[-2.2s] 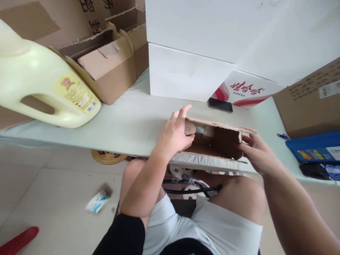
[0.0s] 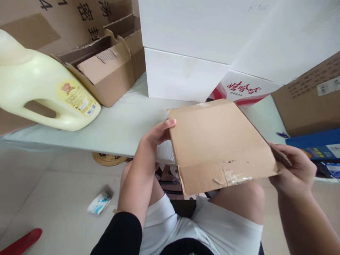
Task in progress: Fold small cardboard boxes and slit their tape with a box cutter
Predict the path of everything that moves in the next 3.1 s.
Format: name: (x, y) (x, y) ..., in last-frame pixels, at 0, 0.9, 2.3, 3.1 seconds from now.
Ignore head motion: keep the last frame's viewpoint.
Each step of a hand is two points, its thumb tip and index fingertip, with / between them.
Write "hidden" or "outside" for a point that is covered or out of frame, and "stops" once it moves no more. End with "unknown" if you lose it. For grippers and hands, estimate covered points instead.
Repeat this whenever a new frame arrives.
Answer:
small brown cardboard box: (219, 145) (212, 173) (220, 157) (214, 139)
left hand: (175, 120)/(182, 124) (188, 151)/(204, 136) (199, 137)/(186, 114) (185, 117)/(171, 110)
right hand: (262, 157)/(270, 149) (244, 149)/(236, 151) (252, 147)/(242, 140) (243, 142)/(239, 141)

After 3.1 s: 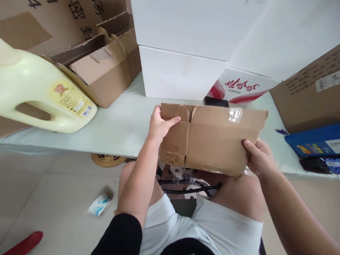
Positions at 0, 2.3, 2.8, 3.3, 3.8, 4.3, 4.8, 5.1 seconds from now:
small brown cardboard box: (212, 138) (268, 104) stops
small brown cardboard box with torn flap: (97, 69) (97, 69) (97, 69) (97, 69) (109, 71) (106, 73) (123, 99) (164, 115)
left hand: (182, 116)/(169, 109) (184, 132)/(183, 128) (174, 121)/(172, 114) (154, 113)/(154, 109) (109, 82)/(98, 62) (102, 80)/(103, 75) (108, 97)/(112, 104) (148, 117)/(152, 123)
right hand: (242, 141)/(237, 139) (255, 113)/(256, 113) (178, 135)/(174, 126) (159, 141)/(155, 133) (159, 141)/(155, 133) (159, 141)/(155, 133) (158, 141)/(155, 134) (189, 130)/(186, 125)

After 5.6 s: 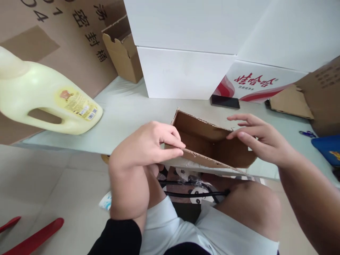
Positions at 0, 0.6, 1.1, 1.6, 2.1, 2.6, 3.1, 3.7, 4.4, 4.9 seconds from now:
small brown cardboard box with torn flap: (212, 143) (211, 136) (211, 139) (208, 140) (201, 141) (200, 143) (201, 142) (213, 147) (226, 157) (224, 122)
left hand: (181, 151)/(187, 154) (176, 120)/(184, 132) (183, 131)/(181, 144) (187, 144)/(179, 142) (179, 128)/(186, 119) (181, 127)/(185, 116) (181, 125)/(185, 116) (180, 126)/(188, 125) (198, 171)/(203, 135) (192, 126)/(200, 121)
right hand: (240, 133)/(229, 139) (250, 119)/(224, 121) (245, 128)/(237, 117) (225, 133)/(234, 115) (224, 149)/(219, 144) (221, 152)/(217, 149) (220, 172)/(234, 138) (229, 169)/(243, 140) (240, 170)/(248, 138) (290, 152)/(278, 126)

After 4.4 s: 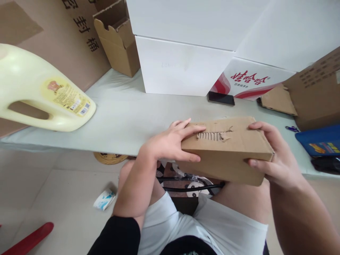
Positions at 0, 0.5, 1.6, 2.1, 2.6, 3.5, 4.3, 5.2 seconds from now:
small brown cardboard box with torn flap: (226, 150) (223, 116) (203, 126) (204, 126) (204, 126) (200, 127) stops
white box cutter: hidden hidden hidden (228, 147) (256, 130) (228, 134) stops
left hand: (201, 164)/(204, 129) (195, 120)/(200, 116) (205, 136)/(208, 127) (204, 137)/(209, 127) (205, 138)/(207, 128) (204, 139)/(205, 122) stops
right hand: (242, 160)/(249, 130) (287, 142)/(274, 119) (215, 152)/(213, 135) (228, 149)/(226, 147) (248, 125)/(254, 124) (213, 126)/(214, 123) (214, 129)/(213, 126) (214, 131)/(213, 127)

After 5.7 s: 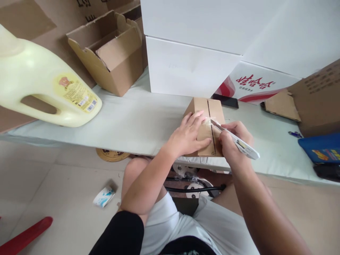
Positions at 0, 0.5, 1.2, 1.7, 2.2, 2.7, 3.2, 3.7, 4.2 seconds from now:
small brown cardboard box with torn flap: (205, 127) (205, 127) (205, 127) (204, 127) (205, 127) (207, 125) (204, 126) (190, 115) (209, 112)
white box cutter: (237, 141) (240, 143) (239, 144) (243, 147) (238, 143) (230, 138) (264, 128) (230, 146) hidden
left hand: (209, 140)/(208, 123) (209, 140)/(208, 122) (209, 140)/(207, 122) (210, 139)/(208, 121) (211, 139)/(215, 131) (211, 135)/(207, 136) (195, 132)/(196, 129) (168, 117)/(174, 109) (168, 119)/(174, 107)
right hand: (222, 133)/(221, 130) (223, 135)/(223, 133) (223, 136)/(222, 134) (225, 140)/(224, 138) (228, 133)/(229, 130) (214, 132)/(222, 126) (242, 125)/(251, 118) (227, 149)/(225, 140) (241, 145)/(229, 139)

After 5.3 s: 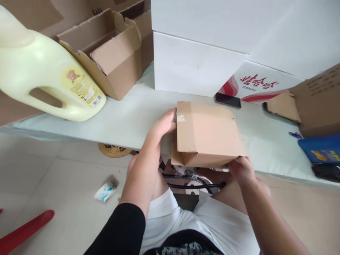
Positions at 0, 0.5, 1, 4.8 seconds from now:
small brown cardboard box with torn flap: (208, 135) (210, 142) (213, 131) (218, 140)
left hand: (185, 124)/(186, 114) (190, 122)/(188, 119) (183, 113)/(182, 111) (191, 116)/(191, 116)
right hand: (231, 154)/(225, 146) (233, 165)/(229, 155) (251, 160)/(254, 160) unknown

